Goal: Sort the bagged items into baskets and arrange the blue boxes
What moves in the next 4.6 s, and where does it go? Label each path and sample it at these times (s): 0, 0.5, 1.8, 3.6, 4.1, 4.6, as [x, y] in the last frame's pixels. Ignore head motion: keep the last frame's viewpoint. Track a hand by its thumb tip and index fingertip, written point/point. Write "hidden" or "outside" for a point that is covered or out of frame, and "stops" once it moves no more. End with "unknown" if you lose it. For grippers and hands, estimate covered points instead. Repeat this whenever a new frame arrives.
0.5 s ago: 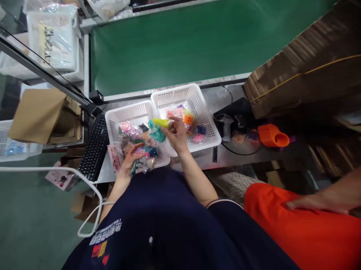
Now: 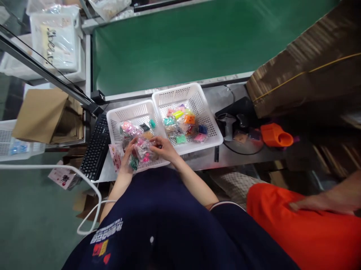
lilac-pink and dark green bags: hidden [149, 152] [241, 128] hidden hidden hidden
purple bag: hidden hidden hidden [130, 160] [160, 132] [194, 126]
left hand: [136, 144]/[137, 138] [140, 143]/[141, 144] [147, 146]/[137, 128] [131, 140]/[139, 139] [144, 139]/[143, 131] [144, 147]/[146, 140]
right hand: [147, 148]/[148, 143] [157, 141]/[162, 129] [217, 131]/[245, 123] [163, 127]/[165, 118] [159, 138]/[155, 128] [172, 142]/[182, 124]

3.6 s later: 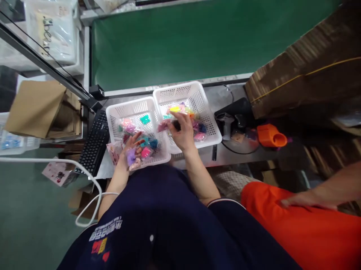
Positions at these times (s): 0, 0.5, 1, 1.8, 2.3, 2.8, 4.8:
purple bag: [131, 156] [162, 129] [196, 123] [196, 123] [196, 123] hidden hidden
light teal bag: [145, 142] [145, 142] [145, 142] [166, 125] hidden hidden hidden
hot pink bag: [146, 152] [146, 152] [141, 152] [134, 151] [127, 148] hidden [184, 125]
amber bag: hidden hidden hidden hidden [139, 153] [139, 153] [134, 147]
left hand: [132, 136]/[139, 135] [145, 135]/[144, 127] [143, 144]/[146, 138] [141, 145]/[135, 135] [127, 140]/[128, 141] unknown
right hand: [165, 124]/[167, 114] [161, 135]/[157, 124] [173, 139]/[183, 122] [168, 128]/[173, 121] [137, 125]/[141, 126] [177, 123]/[186, 111] [150, 146]/[147, 145]

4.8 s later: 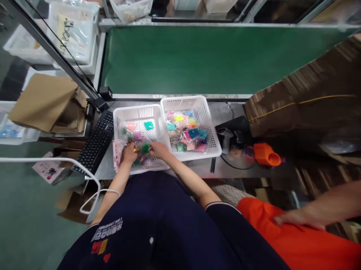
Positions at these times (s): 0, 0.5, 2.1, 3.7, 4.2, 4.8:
green bag: [145, 149] [172, 130] hidden hidden hidden hidden
amber bag: [136, 150] [131, 143] [126, 160] [123, 158] stops
dark red bag: hidden hidden [134, 140] [162, 132] [197, 137] [197, 137]
mint green bag: hidden [136, 161] [136, 161] [136, 161] [134, 159] [191, 124]
left hand: [134, 152]/[136, 149] [135, 143]/[128, 142] [126, 155]/[124, 156] [125, 155]/[122, 156] stops
right hand: [152, 152]/[149, 150] [172, 141]/[170, 136] [129, 130]/[129, 129] [158, 133]/[163, 127] [135, 162]/[131, 156] [189, 131]/[190, 123]

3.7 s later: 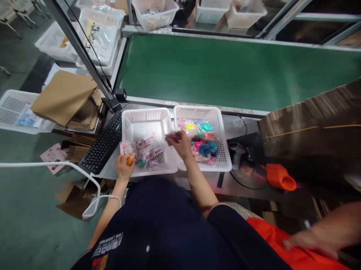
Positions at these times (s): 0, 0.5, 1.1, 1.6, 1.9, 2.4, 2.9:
amber bag: [130, 160] [128, 159] [129, 158] [128, 158] [129, 158] [161, 156] [197, 145]
dark red bag: [172, 139] [209, 149] stops
mint green bag: [142, 164] [140, 161] [203, 135] [200, 133] stops
left hand: [132, 157]/[129, 158] [131, 156]/[127, 157] [133, 157]/[128, 157] [133, 156]/[128, 157] [135, 157]/[128, 158] [151, 158]/[154, 147] [125, 156]/[120, 147]
right hand: [168, 139]/[174, 134] [141, 165]/[137, 158] [200, 142]/[202, 134] [152, 149]/[148, 139] [183, 127]/[185, 117] [163, 155]/[168, 139] [148, 164]/[151, 140]

